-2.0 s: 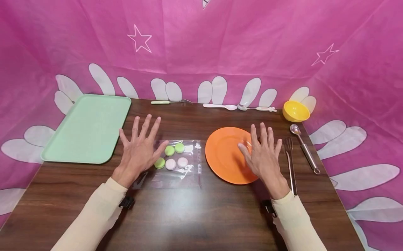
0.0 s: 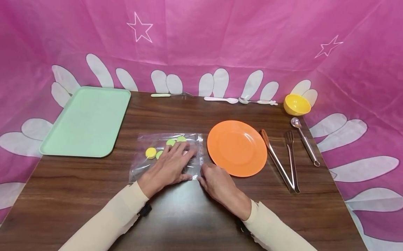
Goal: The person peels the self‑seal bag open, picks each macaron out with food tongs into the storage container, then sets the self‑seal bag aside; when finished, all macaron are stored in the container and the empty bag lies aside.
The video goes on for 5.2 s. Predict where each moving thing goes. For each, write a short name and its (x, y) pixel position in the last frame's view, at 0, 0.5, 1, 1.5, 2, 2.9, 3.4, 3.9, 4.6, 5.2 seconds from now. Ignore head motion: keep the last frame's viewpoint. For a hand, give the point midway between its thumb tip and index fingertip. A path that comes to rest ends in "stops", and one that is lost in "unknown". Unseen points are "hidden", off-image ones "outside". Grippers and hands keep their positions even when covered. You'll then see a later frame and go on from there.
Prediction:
thin clear peel-off seal strip: (201, 157) (201, 156) (201, 155) (201, 155) (203, 157) (223, 140) (254, 123) (211, 210) (226, 214) (226, 213)
left hand: (198, 166) (198, 166) (198, 166) (197, 166) (197, 166) (196, 167) (196, 167) (196, 165) (197, 161) (191, 156)
right hand: (205, 179) (206, 179) (208, 180) (210, 179) (217, 173) (250, 143) (273, 130) (248, 215) (259, 210) (289, 173)

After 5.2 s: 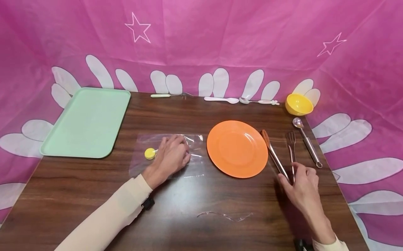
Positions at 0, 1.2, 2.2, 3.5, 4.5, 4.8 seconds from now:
metal food tongs: (285, 160) (270, 150) (210, 162) (251, 146) (207, 162) (196, 162)
pale pink macaron: (185, 157) (185, 157) (185, 157) (229, 131) stops
left hand: (189, 157) (188, 146) stops
right hand: (290, 174) (288, 167) (229, 169) (270, 157) (227, 172) (217, 171)

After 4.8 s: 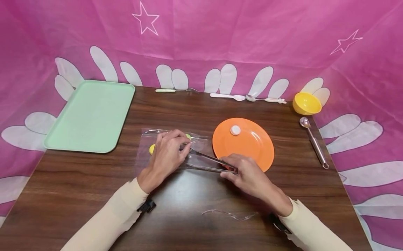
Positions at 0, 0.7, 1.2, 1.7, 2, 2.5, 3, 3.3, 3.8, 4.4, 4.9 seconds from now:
metal food tongs: (206, 161) (220, 163) (247, 154) (249, 152) (233, 165) (214, 155) (208, 153) (208, 152) (225, 161) (262, 162) (263, 164)
pale pink macaron: hidden (193, 151) (222, 137) (225, 137) stops
green macaron: (188, 137) (188, 137) (188, 137) (188, 137) (188, 137) (188, 137) (190, 134) (189, 134) (199, 142) (239, 138) (238, 139)
right hand: (224, 170) (238, 173) (264, 167) (265, 167) (251, 176) (230, 167) (225, 166) (226, 167) (243, 173) (278, 177) (277, 180)

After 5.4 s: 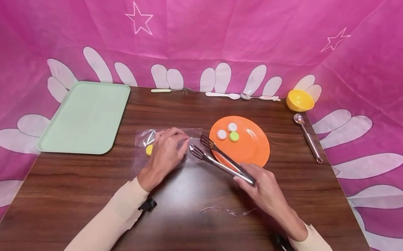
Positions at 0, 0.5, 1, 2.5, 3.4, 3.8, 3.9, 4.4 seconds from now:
metal food tongs: (224, 161) (200, 151) (196, 151) (271, 152) (227, 158) (204, 156) (202, 157) (192, 157)
right hand: (241, 174) (217, 161) (211, 160) (287, 165) (244, 169) (222, 164) (219, 164) (205, 164)

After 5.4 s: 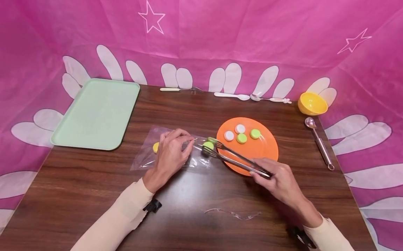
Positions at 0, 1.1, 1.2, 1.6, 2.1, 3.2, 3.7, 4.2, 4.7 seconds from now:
metal food tongs: (237, 160) (273, 166) (264, 166) (230, 163) (230, 162) (240, 163) (224, 161) (195, 154) (190, 155)
green macaron: (208, 147) (244, 149) stops
right hand: (256, 169) (290, 181) (283, 180) (249, 173) (248, 171) (259, 172) (240, 167) (211, 158) (205, 158)

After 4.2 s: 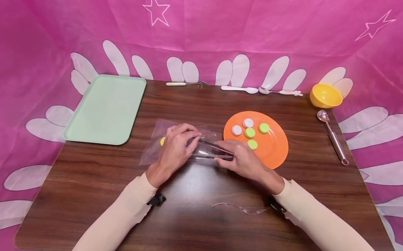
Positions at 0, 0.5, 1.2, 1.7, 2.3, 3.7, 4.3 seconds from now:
clear self-seal plastic bag: (182, 144) (181, 143) (190, 145) (191, 146) (203, 142) (194, 147) (192, 146)
metal food tongs: (201, 150) (196, 150) (220, 155) (220, 151) (233, 151) (229, 155) (229, 155)
yellow macaron: (163, 142) (163, 142) (194, 144) (198, 143) (203, 142) hidden hidden
left hand: (204, 137) (203, 136) (209, 141) (207, 143) (214, 151) (220, 149) (214, 150)
right hand: (218, 154) (211, 153) (239, 164) (238, 157) (250, 157) (242, 161) (243, 162)

